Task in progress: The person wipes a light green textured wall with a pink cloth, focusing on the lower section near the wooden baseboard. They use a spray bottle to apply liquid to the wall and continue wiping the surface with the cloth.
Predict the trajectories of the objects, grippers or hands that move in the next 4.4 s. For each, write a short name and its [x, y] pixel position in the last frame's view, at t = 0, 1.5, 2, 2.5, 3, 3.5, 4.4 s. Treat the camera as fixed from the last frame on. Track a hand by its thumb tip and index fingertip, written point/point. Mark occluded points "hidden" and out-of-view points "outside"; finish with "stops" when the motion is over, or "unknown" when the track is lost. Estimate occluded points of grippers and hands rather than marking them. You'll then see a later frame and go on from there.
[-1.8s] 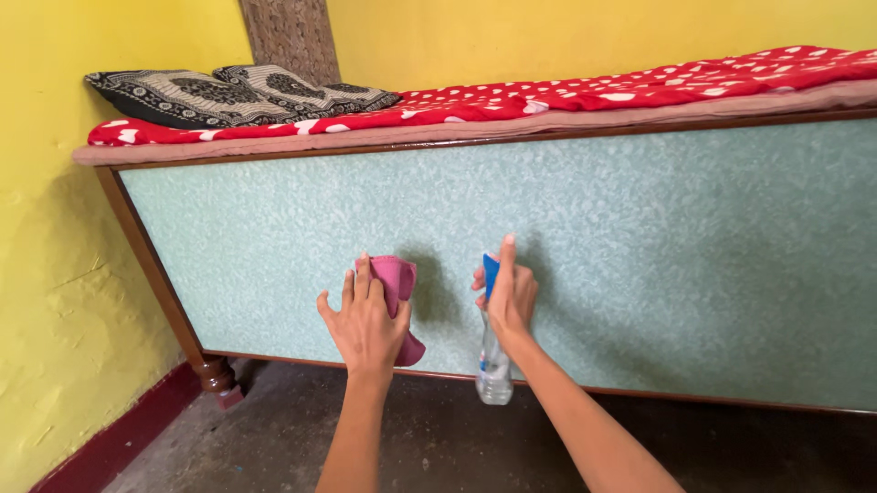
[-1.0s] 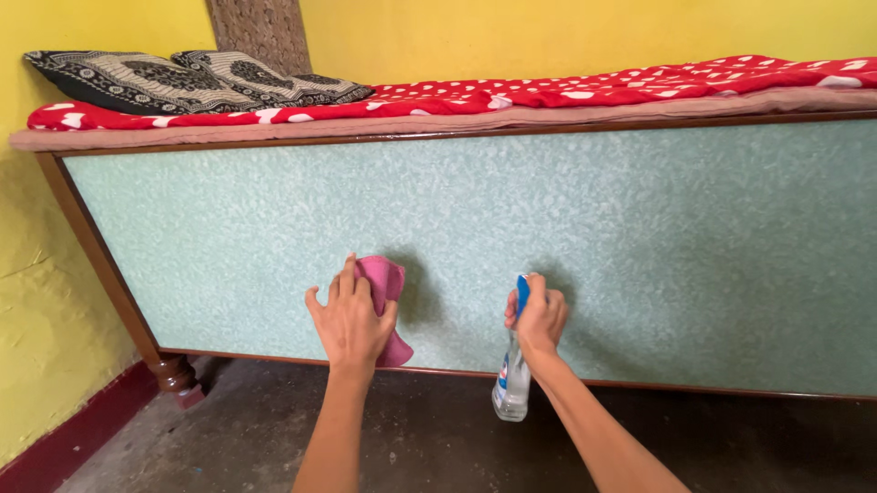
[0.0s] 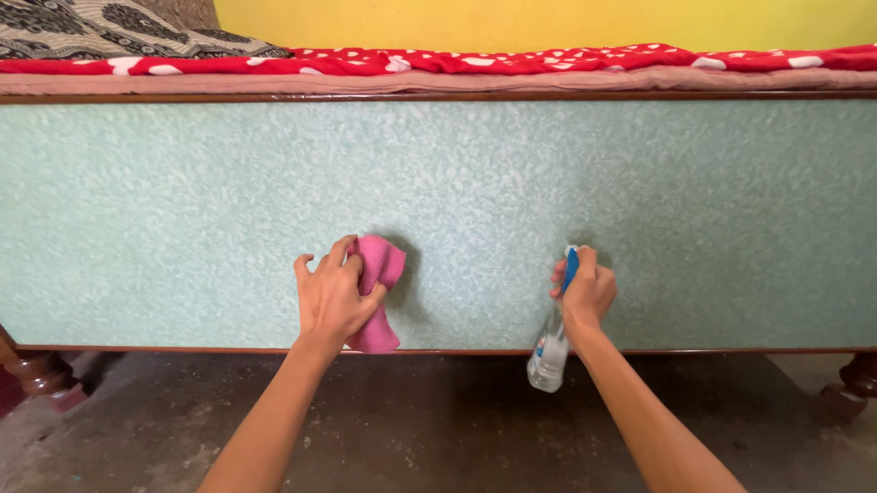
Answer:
pink cloth: [378, 285] [322, 350] [421, 356] [506, 381] [526, 392] [503, 349] [473, 279]
clear spray bottle with blue nozzle: [556, 326] [460, 369] [563, 376] [668, 413] [702, 422] [680, 415] [680, 415]
left hand: [377, 287]/[356, 282] [320, 349]/[303, 335] [423, 349]/[402, 344] [507, 376]/[487, 366] [526, 385]/[509, 374] [498, 349]/[481, 337] [432, 285]/[424, 283]
right hand: [583, 247]/[558, 270] [475, 298]/[458, 328] [581, 313]/[559, 328] [687, 360]/[676, 364] [722, 370]/[725, 374] [587, 325]/[587, 318] [479, 246]/[472, 233]

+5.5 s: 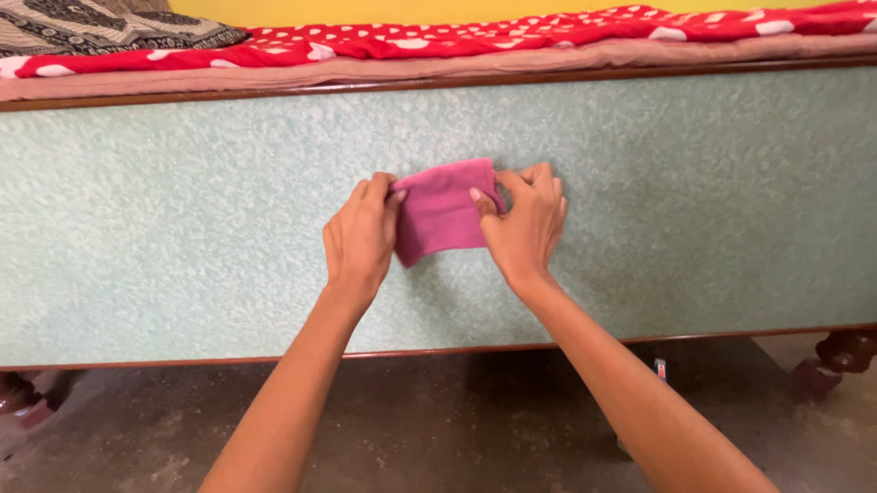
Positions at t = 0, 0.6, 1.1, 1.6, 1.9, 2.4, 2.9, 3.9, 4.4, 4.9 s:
pink cloth: [444, 211] [489, 163] [386, 152] [512, 144] [208, 152] [385, 153] [279, 169] [374, 155] [235, 185] [402, 184]
left hand: [398, 194]/[393, 190] [342, 196]/[319, 166] [264, 262]/[169, 192] [228, 280]/[110, 220] [246, 290]/[135, 233] [240, 292]/[147, 236] [251, 282]/[126, 242] [258, 284]/[135, 244] [252, 282]/[137, 243] [250, 286]/[129, 248]
right hand: [473, 189]/[494, 175] [472, 169]/[508, 127] [347, 191]/[356, 144] [484, 202]/[484, 150] [214, 213]/[166, 172] [397, 207]/[358, 178] [299, 223]/[258, 196] [385, 223]/[344, 186] [262, 243]/[211, 219] [420, 238]/[376, 224]

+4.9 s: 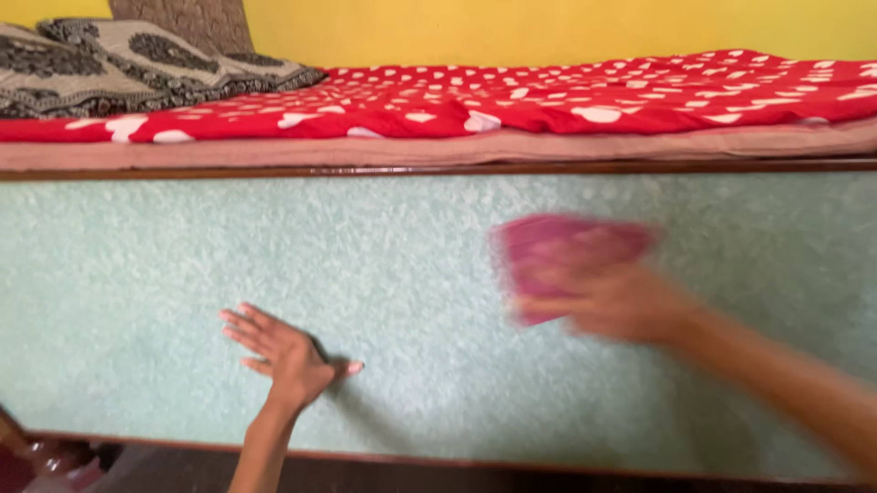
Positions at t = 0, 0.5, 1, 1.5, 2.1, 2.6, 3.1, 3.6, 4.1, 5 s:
pink cloth: [562, 260] [436, 276] [470, 294] [552, 279] [330, 297] [641, 294] [630, 278] [623, 354] [650, 313] [642, 381]
left hand: [362, 359]/[241, 315] [365, 356]/[254, 315] [359, 362]/[238, 318] [355, 348]/[242, 309] [365, 353]/[292, 293] [362, 358]/[245, 320] [448, 317]/[450, 254] [569, 270]/[574, 218] [565, 267]/[567, 213] [567, 263]/[567, 207]
right hand: [578, 323]/[533, 307] [470, 322]/[430, 318] [488, 362]/[446, 338] [572, 337]/[532, 314] [356, 342]/[307, 332] [634, 338]/[605, 331] [630, 307]/[597, 284] [635, 374]/[602, 363] [649, 338]/[629, 317] [646, 397]/[622, 378]

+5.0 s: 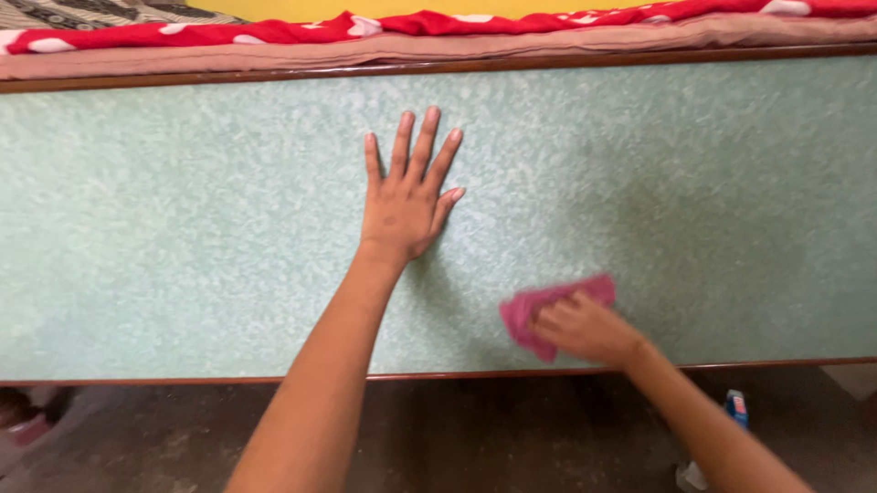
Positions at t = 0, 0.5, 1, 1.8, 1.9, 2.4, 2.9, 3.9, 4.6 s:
pink cloth: [551, 314] [536, 320] [540, 117] [567, 163] [556, 293] [606, 113] [608, 283] [682, 122] [574, 138]
left hand: [463, 190]/[457, 130] [463, 190]/[457, 131] [463, 193]/[459, 133] [467, 192]/[461, 134] [466, 190]/[460, 132] [466, 189]/[460, 129] [467, 191]/[456, 128] [557, 265]/[550, 211] [456, 272]/[452, 212]
right hand: [554, 328]/[532, 312] [541, 345]/[513, 327] [534, 150]/[512, 133] [557, 184]/[541, 168] [560, 310]/[536, 287] [584, 144]/[582, 128] [611, 304]/[588, 290] [668, 166]/[657, 142] [558, 178]/[552, 159]

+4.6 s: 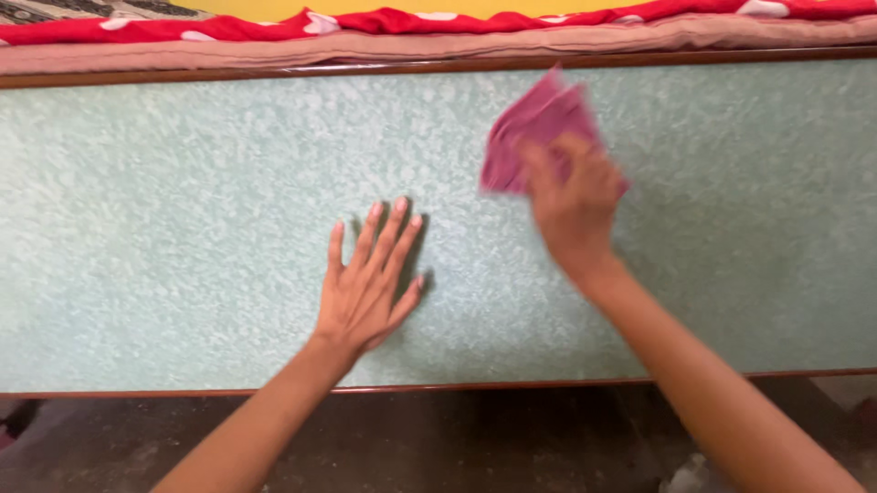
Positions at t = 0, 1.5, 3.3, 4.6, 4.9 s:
pink cloth: [545, 137] [388, 289] [276, 173] [300, 282] [411, 282]
left hand: [420, 279]/[414, 217] [303, 337]/[308, 281] [200, 268]/[143, 234] [210, 276]/[160, 243] [225, 283]/[178, 248]
right hand: [529, 179]/[522, 160] [400, 298]/[388, 298] [297, 236]/[266, 196] [356, 305]/[297, 303] [449, 308]/[403, 307]

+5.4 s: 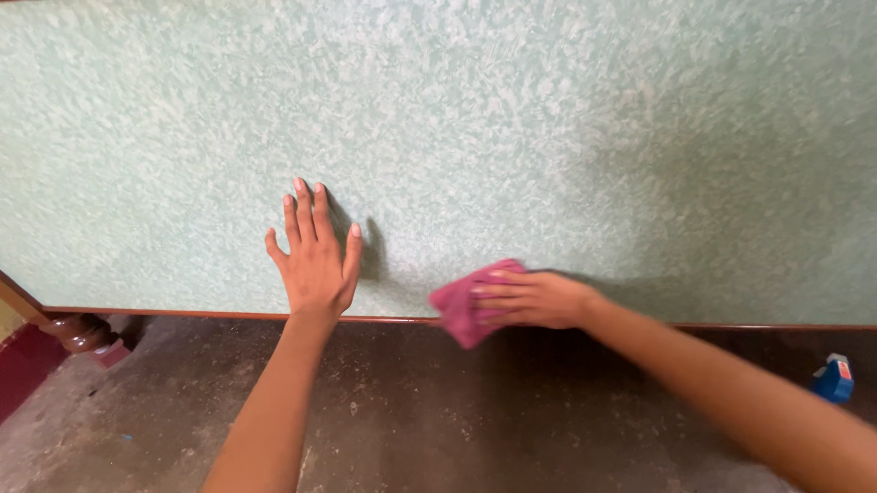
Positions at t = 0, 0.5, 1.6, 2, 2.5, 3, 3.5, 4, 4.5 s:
pink cloth: [476, 301] [565, 221] [597, 305] [698, 170] [575, 280] [784, 239] [588, 201] [601, 303] [668, 199]
left hand: [355, 228]/[315, 187] [372, 255]/[346, 202] [496, 290]/[514, 234] [474, 279]/[514, 235] [459, 273]/[511, 233] [463, 280]/[503, 235] [448, 283]/[487, 236] [440, 293]/[484, 250] [420, 277]/[453, 227]
right hand: [522, 317]/[479, 322] [598, 264]/[551, 247] [643, 330]/[603, 320] [713, 235]/[668, 206] [626, 312]/[578, 300] [824, 299]/[752, 272] [617, 239]/[577, 228] [651, 330]/[604, 318] [671, 262]/[640, 230]

